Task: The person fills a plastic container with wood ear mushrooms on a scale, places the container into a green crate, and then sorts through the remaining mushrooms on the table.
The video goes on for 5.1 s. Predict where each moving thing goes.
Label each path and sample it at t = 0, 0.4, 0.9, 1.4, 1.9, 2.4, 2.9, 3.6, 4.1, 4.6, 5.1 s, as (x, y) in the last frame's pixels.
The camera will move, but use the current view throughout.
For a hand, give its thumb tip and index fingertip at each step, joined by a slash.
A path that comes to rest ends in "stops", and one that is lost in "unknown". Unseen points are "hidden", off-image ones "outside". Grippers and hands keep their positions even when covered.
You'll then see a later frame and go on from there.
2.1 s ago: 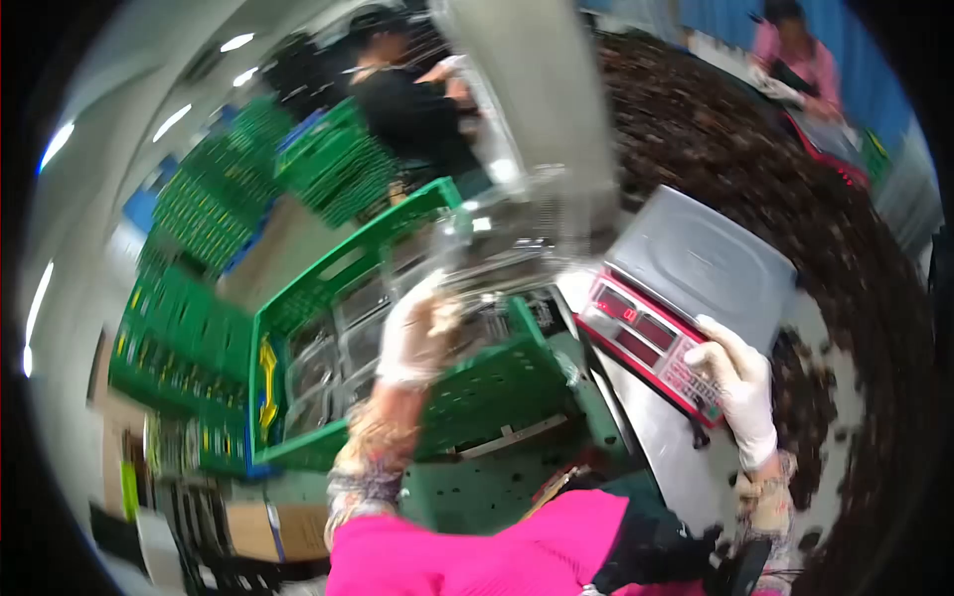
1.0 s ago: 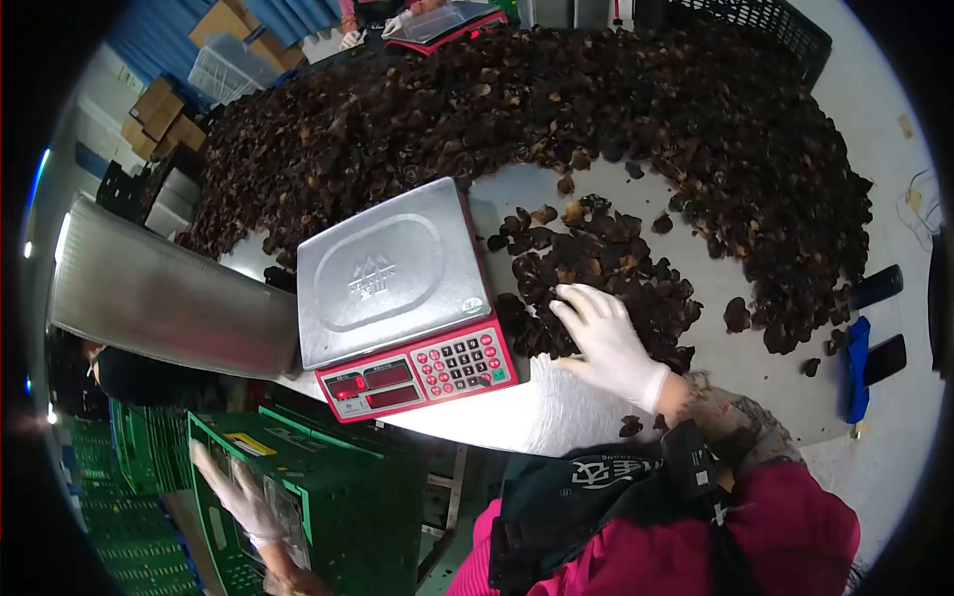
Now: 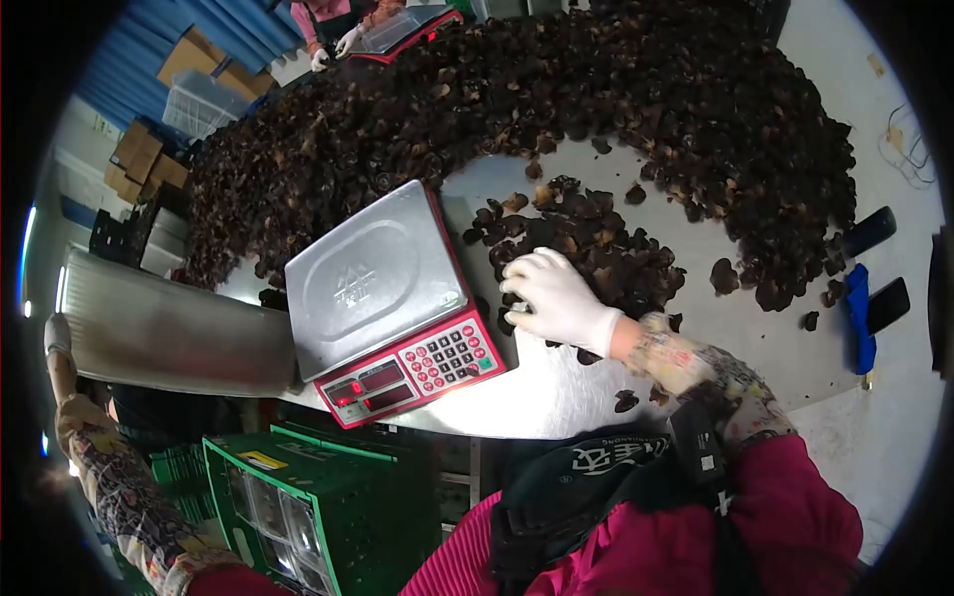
clear plastic clamshell container: hidden hidden (262, 224) (373, 284) stops
handful of wood ear mushrooms: hidden (581, 276) (581, 276) (581, 276) (615, 243) (364, 306) (374, 301) (366, 305) stops
left hand: (56, 313)/(52, 310) (59, 318)/(57, 316) (297, 319)/(296, 315) (550, 370)/(567, 296) (594, 264)/(610, 204) (364, 321)/(345, 272) (369, 345)/(329, 258) (374, 324)/(345, 248) (346, 328)/(318, 275) (259, 328)/(254, 306) (291, 272)/(303, 270)
right hand: (513, 319)/(511, 294) (504, 292)/(502, 289) (618, 286)/(616, 265) (636, 336)/(633, 248) (622, 261)/(611, 212) (383, 305)/(353, 271) (396, 281)/(377, 253) (585, 276)/(572, 263) (590, 264)/(574, 253) (575, 255)/(561, 236) (396, 323)/(384, 295)

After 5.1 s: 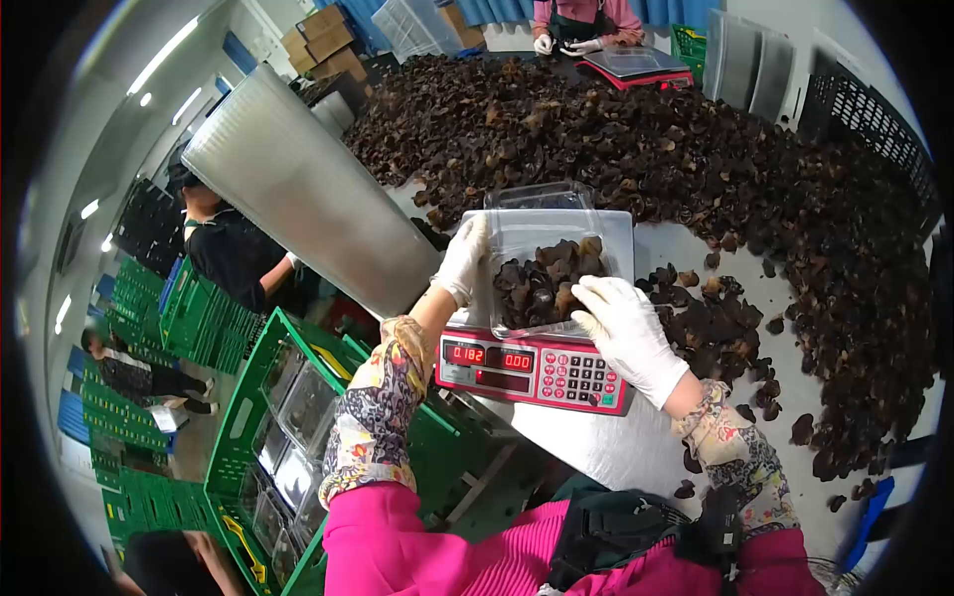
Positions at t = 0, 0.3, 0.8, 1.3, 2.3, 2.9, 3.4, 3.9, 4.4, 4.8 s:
clear plastic clamshell container: (546, 271) (564, 285) (573, 280) (254, 354) hidden hidden hidden hidden hidden hidden
handful of wood ear mushrooms: (546, 283) (565, 280) (568, 280) (252, 358) hidden hidden hidden hidden hidden hidden
handful of wood ear mushrooms: hidden hidden hidden hidden (758, 392) (758, 392) (758, 392) (758, 392) (748, 405) (752, 316)
left hand: (482, 214)/(483, 218) (501, 307)/(495, 282) (525, 323)/(524, 294) (236, 422)/(236, 394) (190, 162)/(153, 147) (190, 127)/(179, 123) (235, 108)/(231, 98) (535, 349)/(567, 296) (715, 424)/(750, 364) (724, 333)/(749, 274)
right hand: (579, 321)/(581, 290) (656, 279)/(626, 293) (640, 300)/(630, 290) (667, 283)/(668, 256) (729, 401)/(731, 377) (696, 361)/(694, 342) (732, 426)/(729, 409) (757, 436)/(778, 383) (733, 429)/(757, 374) (734, 345)/(751, 281)

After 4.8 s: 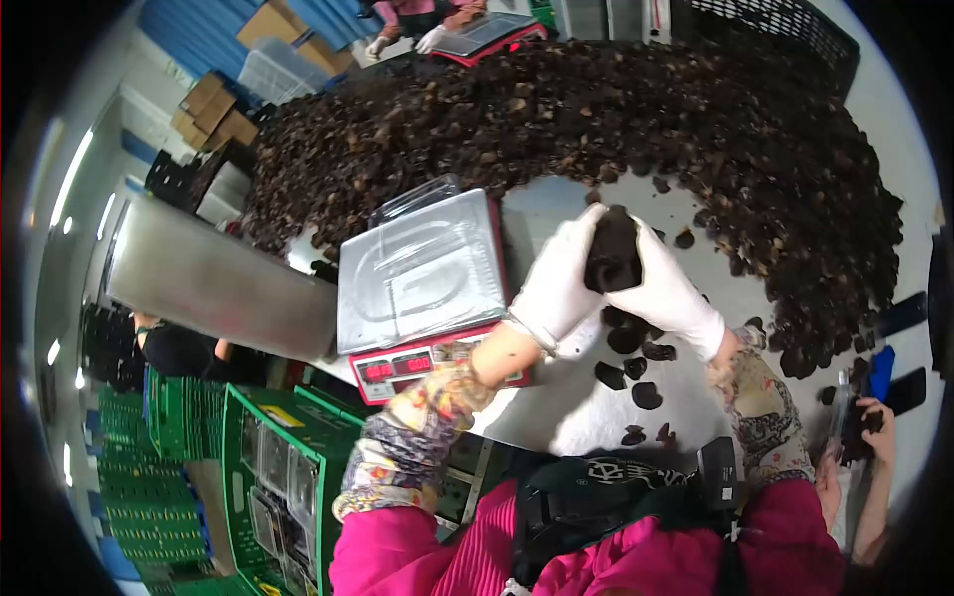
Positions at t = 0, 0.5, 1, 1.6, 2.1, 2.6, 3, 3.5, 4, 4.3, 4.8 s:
handful of wood ear mushrooms: (613, 253) (413, 286) (416, 291) (415, 286) (415, 286) (415, 286) (415, 286) (415, 286) (415, 286) (421, 269) (425, 265)
left hand: (596, 278)/(600, 209) (417, 324)/(397, 259) (426, 318)/(402, 271) (596, 448)/(615, 431) (631, 414)/(640, 402) (466, 291)/(463, 273) (411, 294)/(386, 256) (315, 237)/(340, 235) (305, 243)/(339, 233) (382, 311)/(379, 309) (392, 313)/(396, 300)
right hand: (606, 288)/(608, 215) (442, 303)/(418, 246) (422, 305)/(413, 269) (623, 383)/(608, 371) (668, 372)/(655, 349) (617, 333)/(612, 317) (424, 272)/(411, 238) (485, 257)/(477, 233) (476, 251)/(480, 235) (492, 245)/(489, 257) (484, 268)/(475, 244)

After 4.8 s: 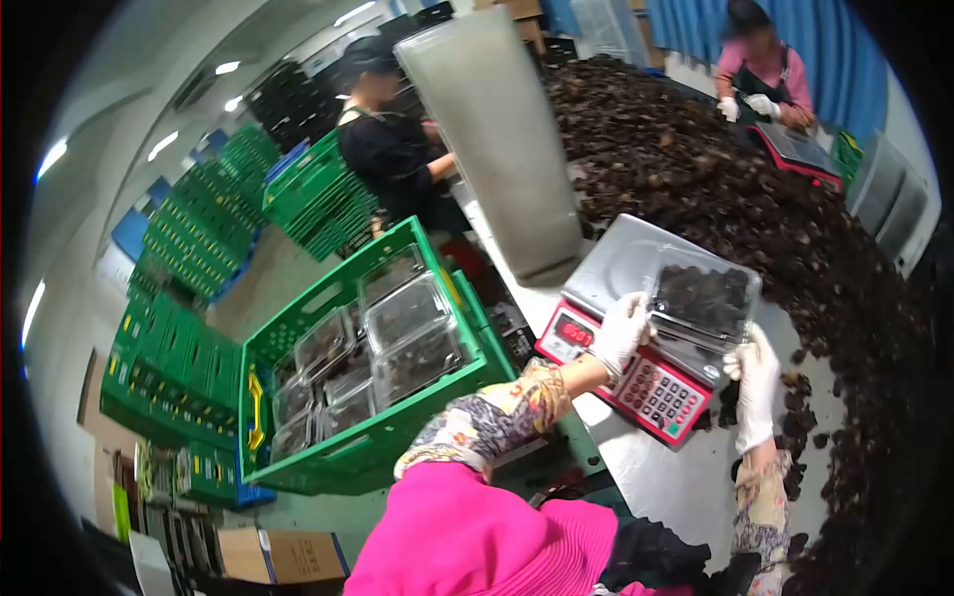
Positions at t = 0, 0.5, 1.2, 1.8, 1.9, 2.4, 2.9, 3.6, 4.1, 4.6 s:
clear plastic clamshell container: (701, 301) (335, 309) hidden hidden hidden hidden hidden hidden hidden hidden
clear plastic clamshell container: hidden hidden hidden hidden hidden hidden (407, 0) (700, 302) (752, 378) (752, 378)
handful of wood ear mushrooms: (701, 298) (336, 313) hidden hidden hidden hidden hidden hidden hidden hidden
left hand: (645, 305)/(648, 297) (301, 353)/(315, 344) (316, 373)/(302, 373) (441, 115)/(405, 79) (436, 64)/(406, 28) (397, 29)/(394, 27) (389, 15)/(375, 7) (649, 344)/(698, 294) (737, 491)/(793, 431) (761, 486)/(801, 446)
right hand: (739, 342)/(740, 318) (775, 356)/(768, 341) (768, 440)/(771, 438) (768, 422)/(772, 408) (780, 447)/(785, 431) (732, 420)/(728, 416) (799, 418)/(798, 410) (804, 440)/(806, 440) (816, 435)/(821, 419) (803, 461)/(804, 458)

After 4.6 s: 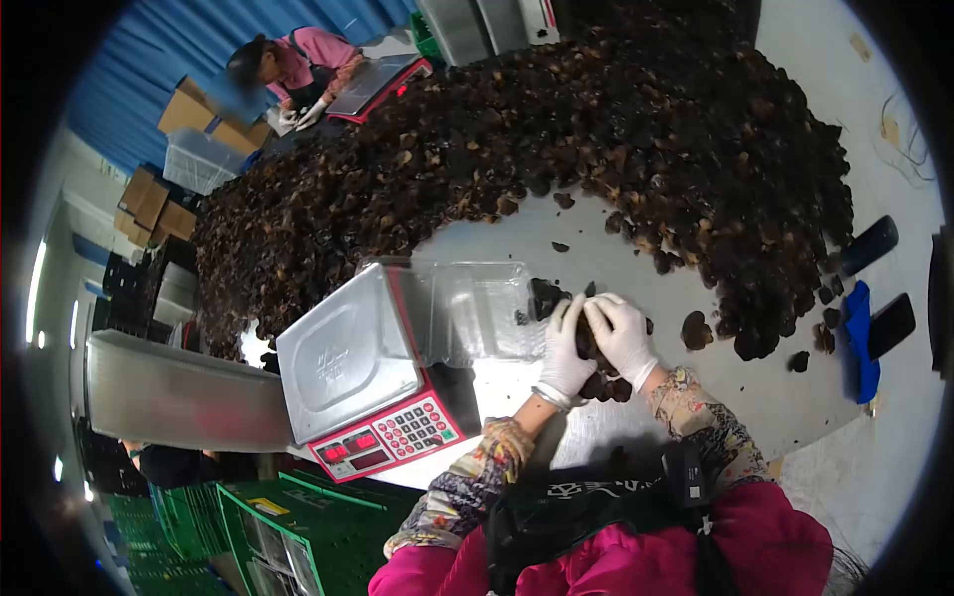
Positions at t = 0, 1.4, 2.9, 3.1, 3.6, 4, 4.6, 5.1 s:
clear plastic clamshell container: (470, 313) (465, 275) (342, 364) stops
handful of wood ear mushrooms: (587, 334) (491, 290) (341, 373) stops
left hand: (591, 356)/(577, 295) (473, 334)/(457, 315) (475, 362)/(466, 349) (446, 379)/(445, 369) (330, 404)/(311, 376) (238, 442)/(240, 419) (328, 380)/(302, 355) (290, 454)/(284, 432)
right hand: (589, 308)/(589, 302) (535, 246)/(525, 235) (583, 373)/(570, 365) (563, 363)/(555, 358) (337, 372)/(326, 362) (382, 341)/(382, 330) (365, 378)/(364, 344) (523, 332)/(515, 319)

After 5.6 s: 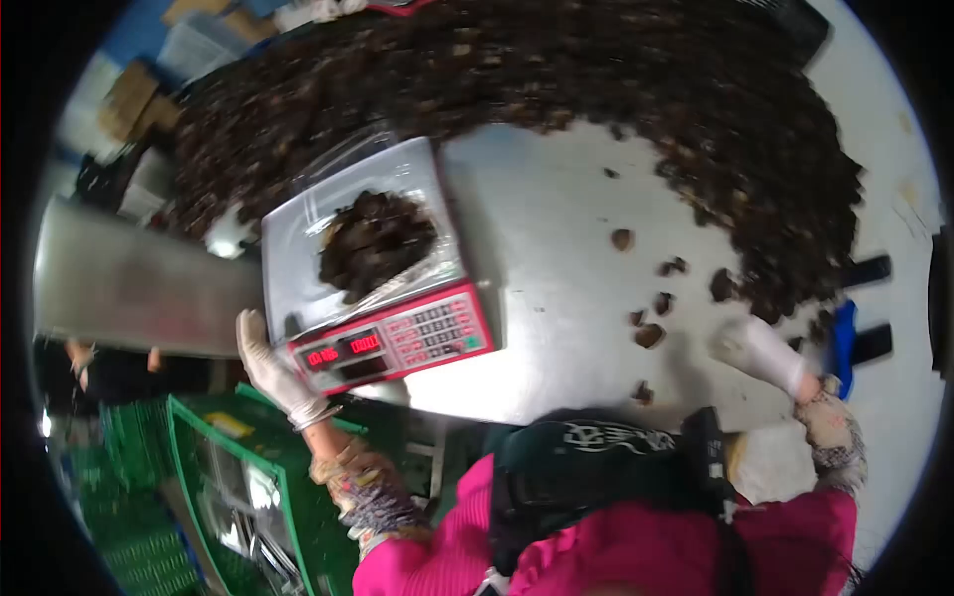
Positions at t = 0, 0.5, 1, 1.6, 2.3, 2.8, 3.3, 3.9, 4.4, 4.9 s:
clear plastic clamshell container: (373, 235) (373, 235) (373, 235) (375, 239) (299, 306) outside (296, 571) (250, 555) hidden hidden
handful of wood ear mushrooms: (376, 243) (376, 243) (376, 243) (375, 236) (303, 294) outside (298, 574) hidden hidden hidden
left hand: (245, 336)/(245, 313) (254, 343)/(252, 322) (257, 224)/(272, 220) (336, 311)/(337, 296) (276, 380)/(287, 360) outside outside (253, 531)/(220, 517) unknown
right hand: (716, 368)/(708, 352) (670, 324)/(666, 302) (483, 264)/(469, 238) (455, 220)/(451, 210) (381, 286)/(376, 227) (329, 387)/(313, 374) (350, 397)/(337, 394) outside (620, 357)/(609, 333) (709, 353)/(700, 342)

